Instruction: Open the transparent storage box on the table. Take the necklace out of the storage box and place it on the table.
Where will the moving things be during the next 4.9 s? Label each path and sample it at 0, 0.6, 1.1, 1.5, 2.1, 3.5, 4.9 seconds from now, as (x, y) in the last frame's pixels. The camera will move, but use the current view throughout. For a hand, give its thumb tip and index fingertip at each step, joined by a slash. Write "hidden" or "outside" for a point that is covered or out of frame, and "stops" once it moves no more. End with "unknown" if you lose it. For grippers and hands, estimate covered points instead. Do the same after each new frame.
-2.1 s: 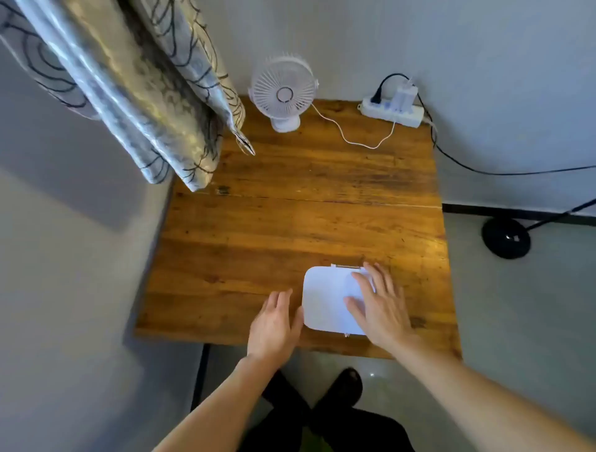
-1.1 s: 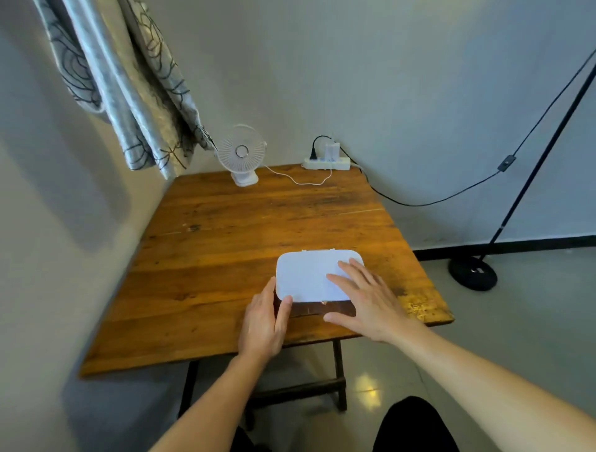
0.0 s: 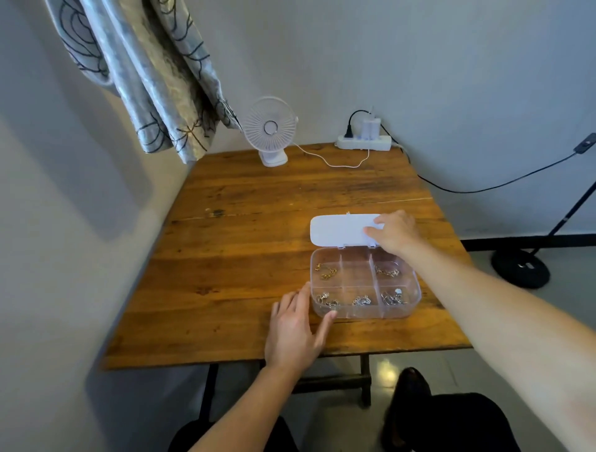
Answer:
clear storage box with white hinged lid: (363, 276) (362, 259) stops
thin silver chain necklace: (362, 301) (366, 305) (369, 309) (342, 287) (257, 321) (311, 289) (165, 291)
left hand: (333, 308)/(308, 278) (333, 309)/(309, 277) (333, 307)/(309, 276) (311, 310)/(297, 280) (215, 338)/(209, 316) (290, 308)/(292, 312) (149, 323)/(159, 320)
right hand: (365, 227)/(376, 221) (356, 322)/(351, 309) (365, 317)/(362, 309) (341, 272)/(336, 265) (258, 309)/(257, 306) (339, 267)/(334, 264) (187, 253)/(187, 256)

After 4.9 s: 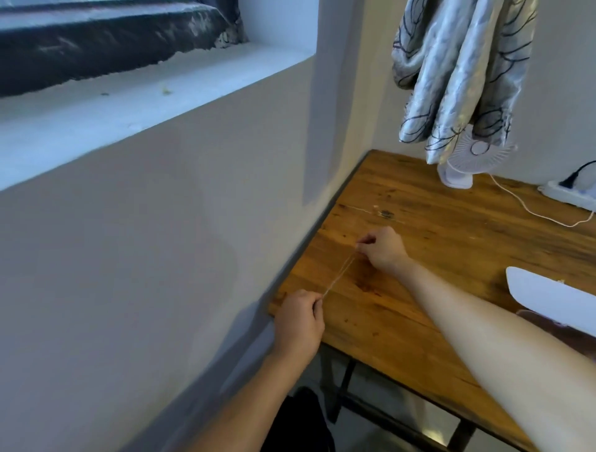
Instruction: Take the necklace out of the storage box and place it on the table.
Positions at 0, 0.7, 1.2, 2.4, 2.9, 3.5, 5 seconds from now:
thin silver chain necklace: (340, 273) (335, 285) stops
silver necklace with white pendant and tassels: (510, 369) (510, 369) (506, 369) (526, 336) (416, 337) (366, 302) (358, 293)
left hand: (320, 296)/(326, 296) (369, 320)/(359, 308) (495, 382)/(482, 356) (435, 328)/(443, 323) (397, 351)/(404, 356) (351, 326)/(353, 326) (531, 393)/(505, 364)
right hand: (358, 244)/(356, 246) (455, 256)/(453, 253) (518, 383)/(508, 365) (570, 319)/(565, 313) (449, 324)/(448, 324) (397, 261)/(393, 259) (521, 351)/(503, 330)

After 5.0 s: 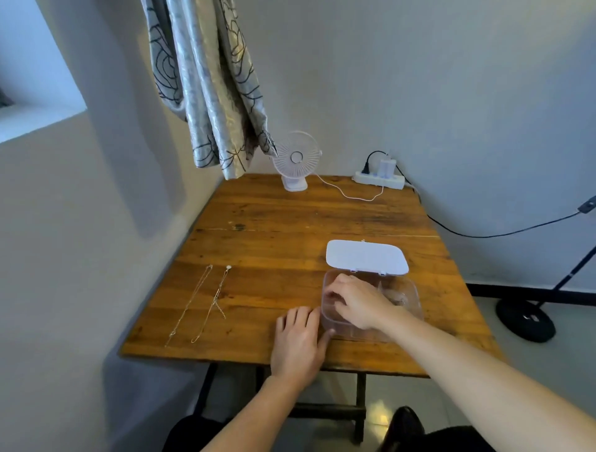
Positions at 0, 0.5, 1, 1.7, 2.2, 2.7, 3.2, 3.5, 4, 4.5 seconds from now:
gold necklace with red pendant: hidden (331, 301) (312, 292) (276, 322) (317, 289) (291, 276) (247, 286) (244, 292) (244, 298) (244, 298)
left hand: (334, 327)/(324, 313) (335, 327)/(324, 315) (306, 333)/(305, 317) (250, 361)/(253, 335) (300, 328)/(303, 309) (261, 316)/(269, 305) (234, 336)/(236, 339) (234, 336)/(236, 338) (295, 332)/(287, 311) (352, 324)/(343, 296)
right hand: (334, 300)/(324, 289) (335, 304)/(331, 303) (312, 286)/(315, 286) (277, 320)/(274, 323) (315, 283)/(311, 276) (319, 235)/(319, 227) (259, 241)/(260, 238) (256, 246)/(260, 244) (339, 239)/(348, 259) (384, 346)/(387, 320)

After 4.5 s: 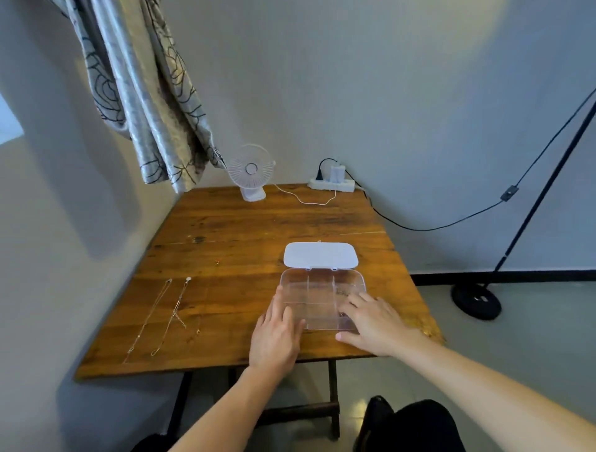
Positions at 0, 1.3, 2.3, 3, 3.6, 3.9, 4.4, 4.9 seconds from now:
long silver necklace with small pendant: hidden (240, 332) (257, 334) (254, 298) (229, 287) (226, 293) stops
left hand: (305, 315)/(296, 291) (206, 370)/(208, 344) (246, 337)/(254, 316) (233, 322)/(237, 319) (212, 339)/(217, 330) (220, 340)/(224, 344) (230, 341)/(228, 331) (305, 312)/(291, 285)
right hand: (335, 332)/(339, 310) (239, 329)/(235, 325) (270, 328)/(272, 332) (282, 277)/(283, 271) (251, 232)/(249, 231) (236, 247)/(237, 249) (265, 231)/(268, 236) (323, 290)/(339, 294)

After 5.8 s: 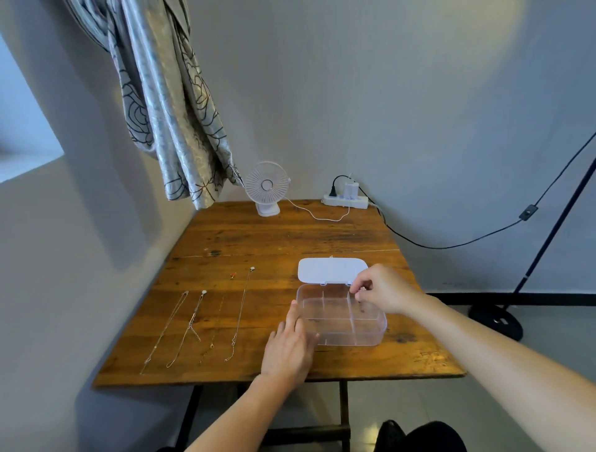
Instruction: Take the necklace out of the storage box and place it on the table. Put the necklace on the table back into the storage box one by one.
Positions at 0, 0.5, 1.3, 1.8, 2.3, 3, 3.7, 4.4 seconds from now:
thin silver chain necklace: (165, 330) (165, 330) (165, 330) (165, 330) (165, 330) (165, 330) (172, 311) (306, 304)
fine necklace with round pendant: (359, 304) (271, 335) (279, 329) (263, 305) (261, 306) (258, 292) (258, 292) hidden
left hand: (318, 331)/(308, 308) (259, 315)/(278, 321) (256, 358)/(259, 351) (263, 358)/(266, 354) (262, 363)/(263, 357) (170, 321)/(161, 319) (172, 303)/(170, 308) (305, 268)/(308, 273)
right hand: (357, 294)/(350, 295) (284, 310)/(281, 307) (305, 299)/(300, 295) (270, 261)/(269, 259) (267, 271)/(266, 269) (239, 331)/(251, 313) (245, 326)/(254, 306) (373, 312)/(377, 302)

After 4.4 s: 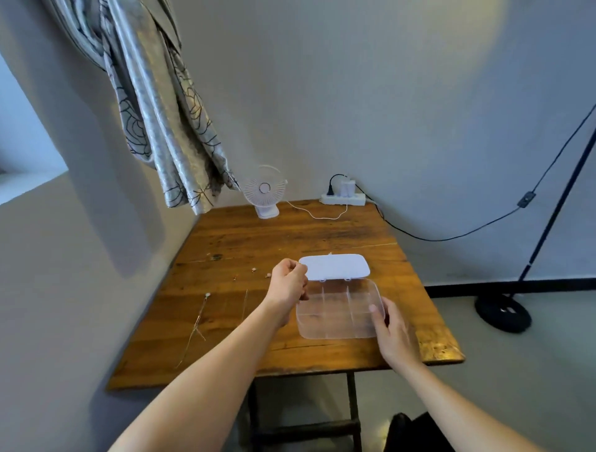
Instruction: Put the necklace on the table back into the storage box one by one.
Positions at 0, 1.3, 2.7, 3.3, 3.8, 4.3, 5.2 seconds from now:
thin silver chain necklace: (305, 300) hidden (309, 321) stops
silver necklace with white pendant and tassels: (196, 328) (196, 328) (196, 328) (196, 328) (196, 328) (193, 329) (312, 273)
fine necklace with round pendant: hidden (263, 295) (366, 295) (370, 332) (370, 332) (370, 332) hidden
left hand: (303, 266)/(306, 270) (200, 354)/(168, 343) (300, 314)/(286, 300) (308, 319)/(294, 305) (202, 312)/(194, 312) (203, 321)/(195, 331) (311, 266)/(313, 262)
right hand: (371, 305)/(376, 295) (258, 308)/(263, 299) (356, 254)/(352, 255) (356, 298)/(353, 299) (264, 349)/(263, 333) (263, 354)/(265, 343) (363, 310)/(371, 290)

